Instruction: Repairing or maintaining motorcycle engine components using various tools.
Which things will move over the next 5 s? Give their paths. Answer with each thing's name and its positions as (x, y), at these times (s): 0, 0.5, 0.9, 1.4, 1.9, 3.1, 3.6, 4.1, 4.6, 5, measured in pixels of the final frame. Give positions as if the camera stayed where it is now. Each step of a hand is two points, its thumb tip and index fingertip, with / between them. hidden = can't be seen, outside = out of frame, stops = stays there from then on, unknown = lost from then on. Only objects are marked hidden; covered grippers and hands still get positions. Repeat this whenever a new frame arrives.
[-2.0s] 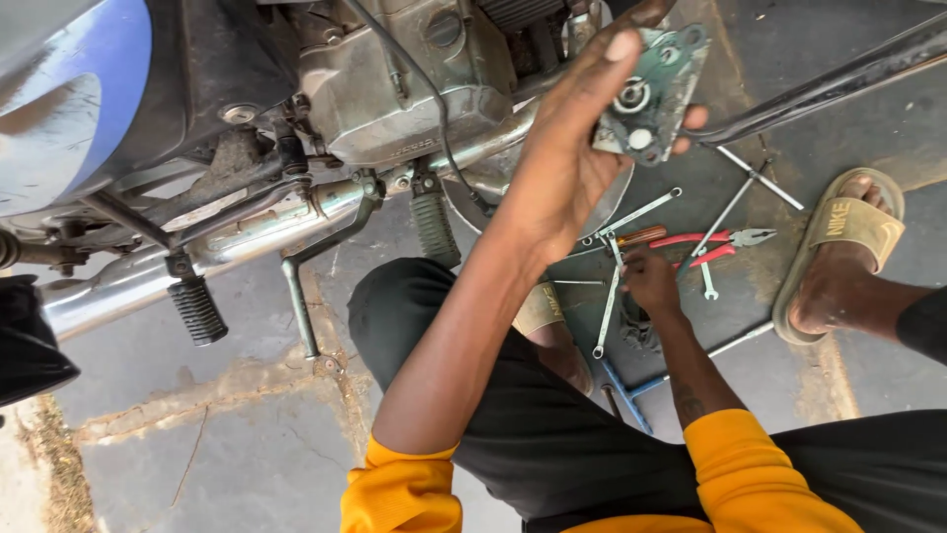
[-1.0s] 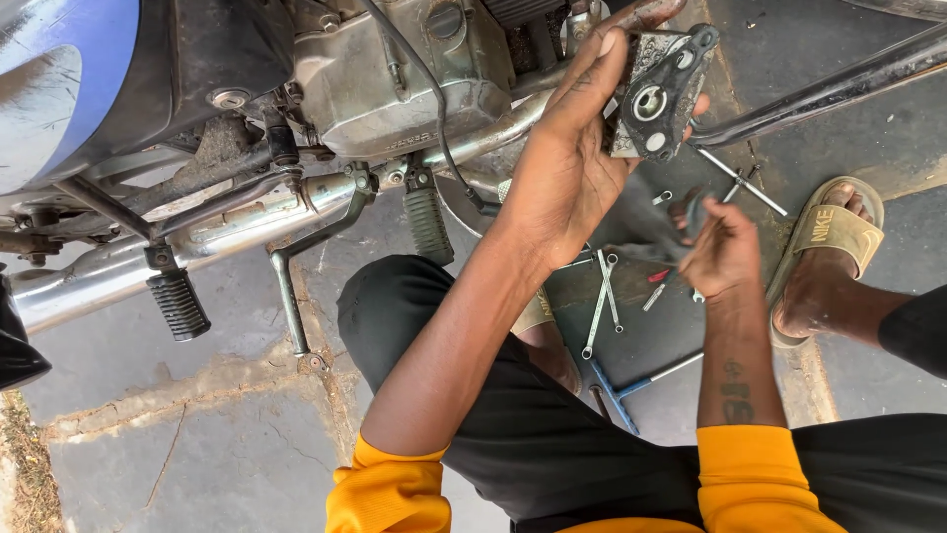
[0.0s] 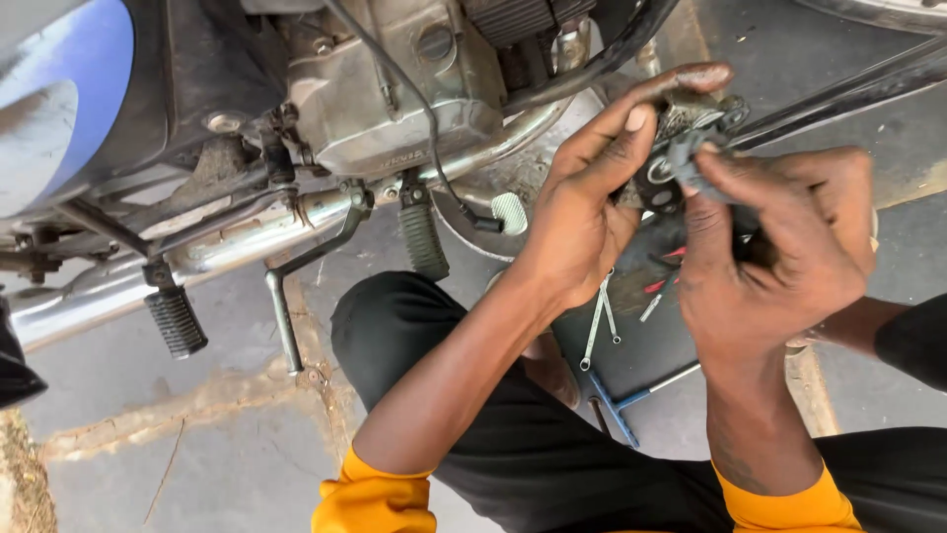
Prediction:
finned metal engine cover with gasket: (681, 148) (664, 152) (651, 161) (651, 154) (676, 169) (654, 159) (631, 150) (639, 166) (610, 164) (608, 167)
dark grey rag: (698, 170) (688, 178) (689, 193) (674, 250) (675, 199) (697, 206) (631, 224) (682, 203) (616, 231) (656, 224)
left hand: (636, 117)/(682, 111) (638, 116)/(684, 109) (633, 119)/(681, 112) (613, 114)/(659, 96) (659, 138)/(701, 124) (631, 123)/(659, 107) (612, 109)/(639, 101) (613, 113)/(655, 105) (572, 104)/(607, 93) (570, 111)/(584, 100)
right hand: (679, 173)/(696, 165) (666, 197)/(681, 170) (700, 171)/(705, 158) (642, 230)/(652, 214) (696, 178)/(704, 167) (696, 192)/(725, 192) (657, 192)/(648, 184) (724, 210)/(732, 189) (628, 220)/(632, 222) (679, 198)/(719, 196)

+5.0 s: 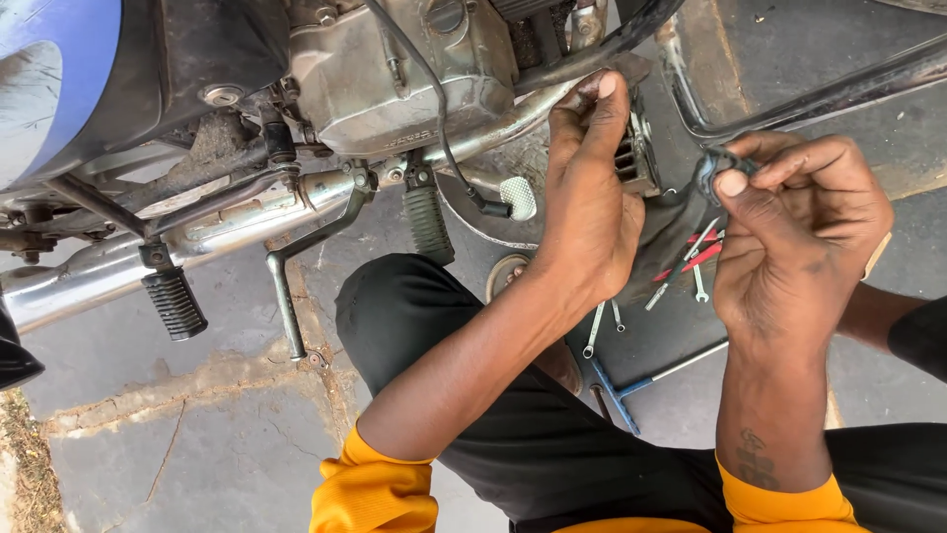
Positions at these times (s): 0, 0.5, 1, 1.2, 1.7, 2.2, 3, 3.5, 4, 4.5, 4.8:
finned metal engine cover with gasket: (638, 148) (627, 144) (627, 147) (628, 146) (627, 146) (626, 143) (603, 144) (616, 146) (618, 157) (593, 153) (598, 160)
dark grey rag: (690, 207) (692, 231) (714, 222) (709, 221) (700, 217) (698, 221) (670, 234) (660, 250) (655, 255) (657, 235) (665, 228)
left hand: (602, 86)/(614, 77) (600, 81)/(600, 72) (601, 90)/(603, 86) (602, 89)/(603, 89) (593, 97)/(623, 97) (593, 97)/(620, 80) (558, 94)/(610, 89) (558, 89)/(632, 99) (543, 91)/(645, 107) (522, 94)/(611, 117) (555, 102)/(597, 103)
right hand: (714, 181)/(760, 179) (722, 181)/(748, 174) (646, 196)/(663, 170) (643, 188)/(657, 175) (650, 192)/(660, 178) (656, 183)/(662, 180) (628, 200)/(636, 180) (621, 213)/(632, 199) (623, 221)/(630, 216) (615, 207)/(627, 199) (623, 205)/(625, 195)

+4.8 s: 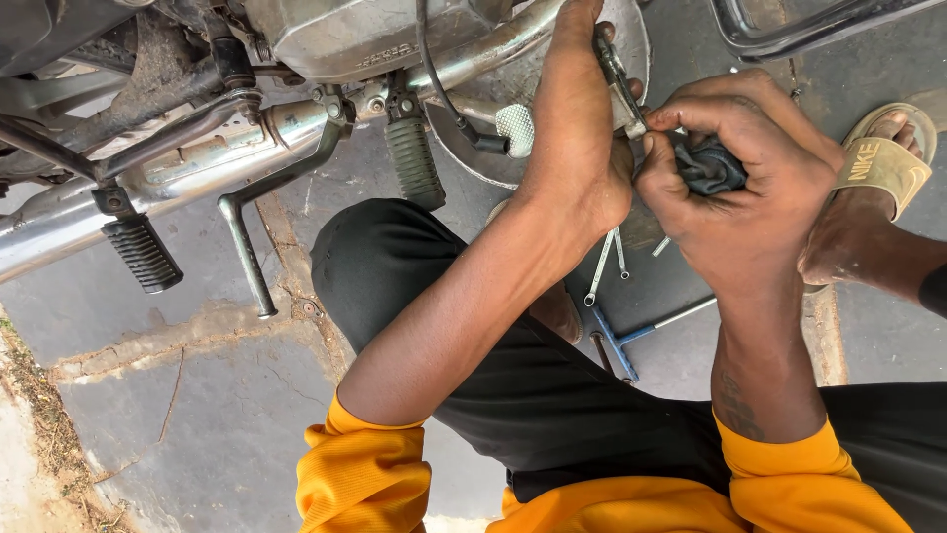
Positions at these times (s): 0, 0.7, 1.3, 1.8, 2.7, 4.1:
finned metal engine cover with gasket: (623, 81) (670, 75) (678, 52) (695, 65) (691, 60) (697, 46)
dark grey rag: (706, 166) (731, 166) (777, 179) (775, 186) (743, 186) (718, 221)
left hand: (574, 0)/(625, 6) outside/(652, 32) outside outside/(713, 12) outside/(714, 15) (713, 14)/outside
right hand: (655, 137)/(660, 123) (694, 137)/(706, 126) (728, 122)/(745, 111) (716, 133)/(734, 121) (655, 150)/(706, 113) (702, 128)/(745, 79)

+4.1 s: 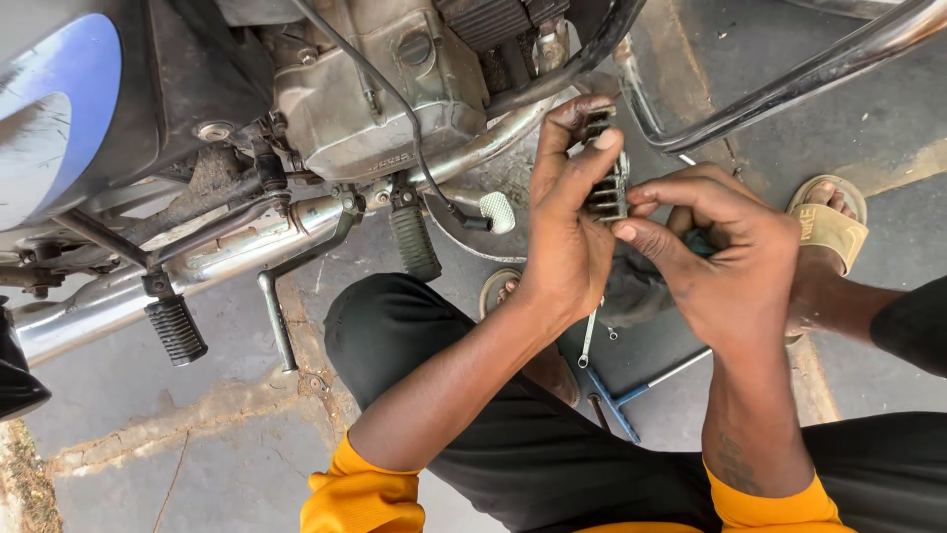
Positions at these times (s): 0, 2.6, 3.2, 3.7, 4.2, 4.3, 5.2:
finned metal engine cover with gasket: (607, 166) hidden (710, 203) (684, 215) (746, 172) (707, 165) (690, 216)
dark grey rag: (645, 284) (767, 217) (863, 178) (737, 217) (768, 221) (730, 221) (781, 292)
left hand: (610, 148)/(603, 109) (693, 210)/(738, 224) (652, 150)/(755, 221) (643, 163)/(694, 182) (684, 167)/(684, 176) (676, 167)/(694, 194) (630, 152)/(723, 195)
right hand: (623, 218)/(643, 185) (807, 267)/(772, 235) (889, 211)/(908, 132) (745, 263)/(747, 224) (750, 202)/(794, 177) (709, 214)/(746, 199) (720, 312)/(760, 305)

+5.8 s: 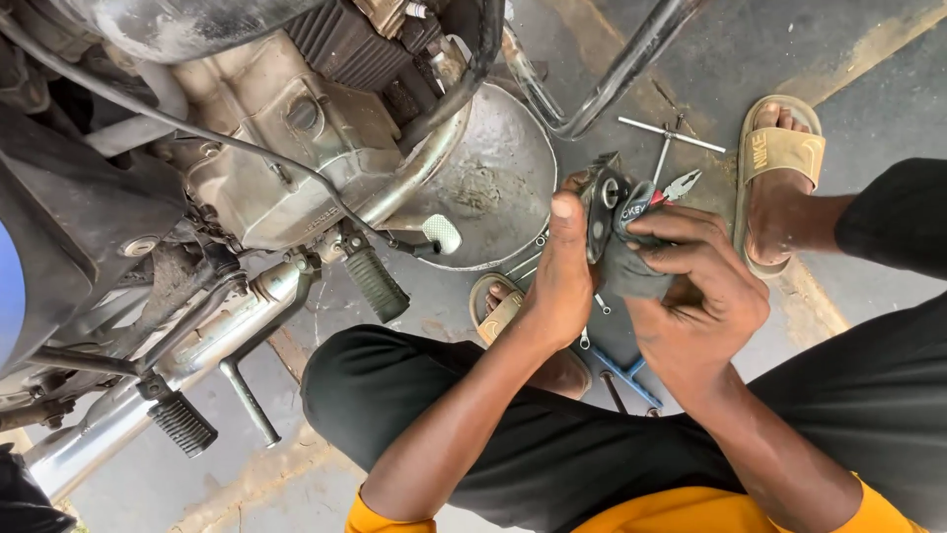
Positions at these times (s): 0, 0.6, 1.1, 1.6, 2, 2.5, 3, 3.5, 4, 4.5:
finned metal engine cover with gasket: (604, 204) (497, 169) (513, 168) (502, 161) (498, 156) (479, 162) (486, 172) (492, 172) (499, 178) (522, 191)
dark grey rag: (633, 255) (621, 311) (631, 341) stops
steel T-handle socket wrench with green grip: (657, 175) (657, 175) (670, 195) (814, 198) (783, 295) (618, 348) (620, 350) (587, 343) (578, 327) (601, 321)
left hand: (552, 203)/(625, 181) (426, 176)/(521, 150) (436, 161)/(538, 143) (423, 137)/(531, 106) (433, 143)/(511, 109) (438, 155)/(483, 108) (420, 139)/(503, 101) (444, 144)/(520, 115) (461, 154)/(524, 122) (488, 158)/(554, 126)
right hand: (618, 258)/(647, 262) (602, 316)/(593, 300) (654, 229)/(670, 231) (816, 208)/(745, 219) (819, 327)/(740, 300) (686, 338)/(684, 301) (670, 341)/(681, 295) (654, 336)/(669, 294) (651, 334)/(668, 297) (666, 349)/(675, 309)

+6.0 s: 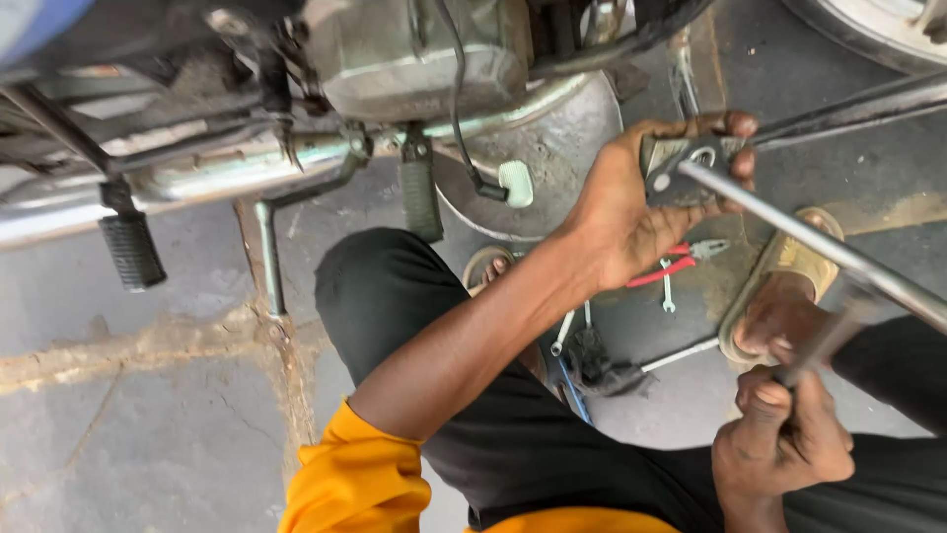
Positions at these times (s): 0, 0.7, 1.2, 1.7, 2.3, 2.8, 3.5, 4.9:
finned metal engine cover with gasket: (691, 169) (700, 147) (683, 148) (678, 152) (670, 156) (624, 137) (667, 109) (742, 104)
steel T-handle socket wrench with green grip: (818, 346) (868, 414) (875, 423) (801, 328) (815, 352) (771, 311) (903, 313) outside
left hand: (689, 120)/(762, 125) (682, 114)/(760, 123) (676, 108)/(754, 122) (666, 104)/(748, 108) (657, 100)/(743, 96) (608, 85)/(679, 95) (645, 35)/(721, 68) (699, 65)/(804, 80)
right hand: (760, 367)/(768, 336) (778, 401)/(777, 364) (778, 387)/(784, 353) (771, 372)/(780, 335) (760, 367)/(766, 339) (732, 346)/(708, 343) (863, 357)/(817, 315) outside/(883, 169)

